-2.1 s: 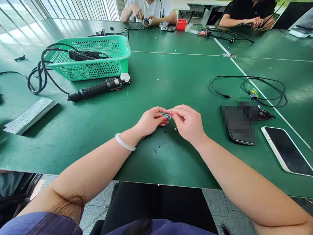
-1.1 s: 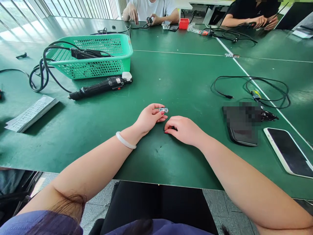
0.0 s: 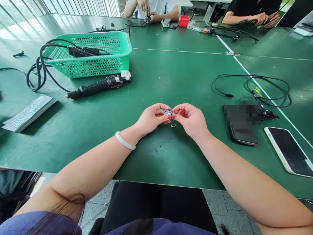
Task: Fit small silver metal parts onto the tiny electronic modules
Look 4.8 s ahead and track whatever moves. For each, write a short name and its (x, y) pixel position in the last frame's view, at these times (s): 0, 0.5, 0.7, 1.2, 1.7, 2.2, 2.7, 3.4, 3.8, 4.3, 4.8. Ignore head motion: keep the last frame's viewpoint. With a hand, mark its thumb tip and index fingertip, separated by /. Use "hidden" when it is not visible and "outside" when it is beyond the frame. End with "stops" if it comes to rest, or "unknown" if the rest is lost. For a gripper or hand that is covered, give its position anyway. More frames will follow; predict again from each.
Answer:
tiny electronic module: (169, 112) (168, 113) (168, 115) (169, 116) (169, 117) (163, 109) (162, 110) (165, 113) (167, 115) stops
small rectangular silver metal clip: (174, 125) (174, 125) (174, 125) (174, 125) (174, 125) (173, 126) (173, 130) (175, 112) (170, 115) stops
left hand: (174, 116)/(170, 111) (172, 118)/(171, 112) (173, 119)/(171, 114) (173, 121)/(172, 116) (173, 122)/(173, 117) (164, 110)/(164, 106) (163, 112)/(164, 108) (165, 115)/(166, 111) (167, 118)/(170, 114) stops
right hand: (169, 114)/(172, 112) (175, 113)/(173, 116) (176, 114)/(174, 117) (176, 115)/(173, 117) (176, 115)/(174, 119) (174, 124)/(173, 126) (172, 124)/(173, 126) (177, 113)/(178, 116) (170, 116)/(171, 118) (171, 117)/(171, 119) (171, 114)/(171, 116)

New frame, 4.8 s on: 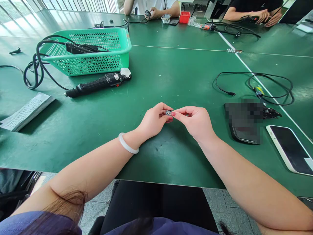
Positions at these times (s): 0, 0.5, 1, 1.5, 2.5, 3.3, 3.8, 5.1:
tiny electronic module: (169, 113) (167, 111) (168, 113) (169, 113) (168, 109) (168, 110) (167, 112) (161, 115)
small rectangular silver metal clip: (171, 113) (170, 112) (171, 113) hidden hidden (172, 123) (172, 123) hidden
left hand: (170, 116)/(172, 112) (170, 113)/(168, 109) (170, 117)/(170, 111) (172, 116)/(170, 111) (167, 114)/(168, 106) (168, 115)/(167, 108) (171, 116)/(167, 110) (162, 114)/(169, 108)
right hand: (172, 113)/(172, 114) (170, 114)/(170, 111) (172, 112)/(171, 114) (170, 117)/(170, 114) (170, 112)/(168, 108) (170, 112)/(167, 109) (170, 115)/(167, 112) (165, 115)/(164, 119)

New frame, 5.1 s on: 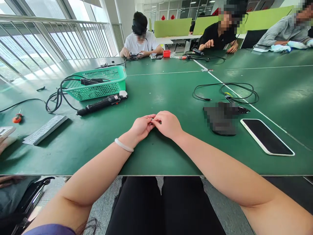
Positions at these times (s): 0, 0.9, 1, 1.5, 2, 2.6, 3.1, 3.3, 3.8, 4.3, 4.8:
tiny electronic module: (151, 120) hidden hidden hidden (80, 134) (86, 135) (78, 133) (90, 130) (119, 124) (147, 118) (144, 117)
small rectangular silver metal clip: hidden hidden (96, 138) (160, 132) stops
left hand: (152, 120)/(157, 114) (96, 132)/(101, 131) (92, 134)/(98, 132) (84, 135)/(87, 134) (83, 133)/(85, 133) (90, 134)/(88, 136) (84, 132)/(84, 134) (100, 133)/(100, 134) (160, 122)/(161, 124) (152, 115)/(153, 118) (148, 114)/(151, 117)
right hand: (154, 119)/(154, 123) (161, 114)/(158, 117) (161, 114)/(158, 118) (161, 116)/(157, 119) (161, 116)/(157, 120) (161, 117)/(158, 120) (160, 117)/(158, 121) (160, 117)/(157, 121) (164, 118)/(160, 121) (160, 129)/(157, 126) (161, 125)/(158, 129)

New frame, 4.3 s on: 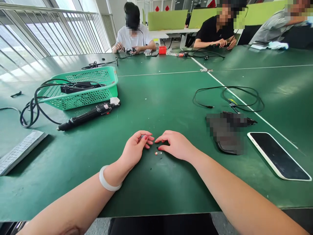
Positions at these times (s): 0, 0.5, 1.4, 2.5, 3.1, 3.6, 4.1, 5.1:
tiny electronic module: (143, 136) (140, 136) (150, 133) (153, 137) (152, 138) (153, 136) (154, 134) (154, 138)
tiny copper-tipped metal contact: hidden hidden (163, 136) (157, 133) (160, 129) (158, 133) (156, 131) (157, 138)
left hand: (149, 134)/(151, 135) (145, 132)/(148, 135) (153, 133)/(154, 132) (156, 141)/(155, 135) (154, 142)/(156, 136) (156, 141)/(154, 134) (157, 139)/(156, 131) (157, 142)/(157, 133)
right hand: (159, 147)/(155, 144) (160, 142)/(157, 147) (165, 135)/(164, 138) (159, 131)/(160, 134) (161, 127)/(162, 129) (158, 128)/(158, 131) (156, 129)/(158, 133) (157, 137)/(157, 139)

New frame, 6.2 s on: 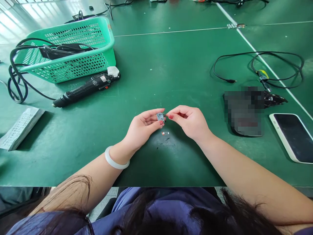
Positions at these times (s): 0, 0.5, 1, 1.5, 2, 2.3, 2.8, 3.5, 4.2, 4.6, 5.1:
tiny electronic module: (160, 117) (154, 113) (157, 115) (154, 112) (152, 110) (153, 110) (157, 115) (160, 119) stops
left hand: (165, 123)/(164, 111) (155, 113)/(155, 109) (163, 116)/(157, 114) (158, 112)/(154, 112) (154, 112)/(154, 104) (154, 112)/(155, 105) (160, 116)/(159, 110) (166, 120)/(167, 117) (162, 119)/(157, 114) (163, 121)/(155, 116) (164, 122)/(155, 116)
right hand: (166, 116)/(167, 118) (162, 121)/(161, 124) (162, 115)/(158, 118) (166, 115)/(154, 114) (162, 131)/(161, 128) (165, 128)/(164, 131) (166, 120)/(164, 124) (168, 117)/(161, 124) (168, 117)/(167, 120) stops

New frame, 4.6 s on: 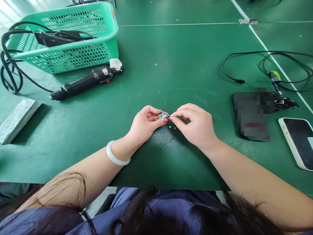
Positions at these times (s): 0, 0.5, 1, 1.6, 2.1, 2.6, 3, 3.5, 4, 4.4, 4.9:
tiny electronic module: (163, 116) (164, 116) (165, 118) (161, 115) (166, 121) (166, 122) (166, 121) (166, 121) (166, 120) stops
small rectangular silver metal clip: (172, 127) (172, 127) (172, 127) (171, 124) (170, 121) (169, 122) (170, 121) (169, 120) stops
left hand: (169, 120)/(160, 114) (169, 121)/(160, 115) (171, 124)/(162, 117) (167, 119)/(159, 113) (173, 127)/(164, 119) (174, 127)/(165, 119) (173, 126)/(165, 119) (173, 126)/(165, 119) (172, 125)/(164, 118) stops
right hand: (172, 116)/(171, 119) (172, 117)/(171, 121) (172, 118)/(175, 122) (174, 124)/(173, 128) (175, 118)/(170, 122) (174, 119)/(166, 121) (174, 118)/(169, 116) (174, 118)/(170, 111) (175, 118)/(168, 113) (174, 117)/(169, 114) (172, 118)/(166, 120)

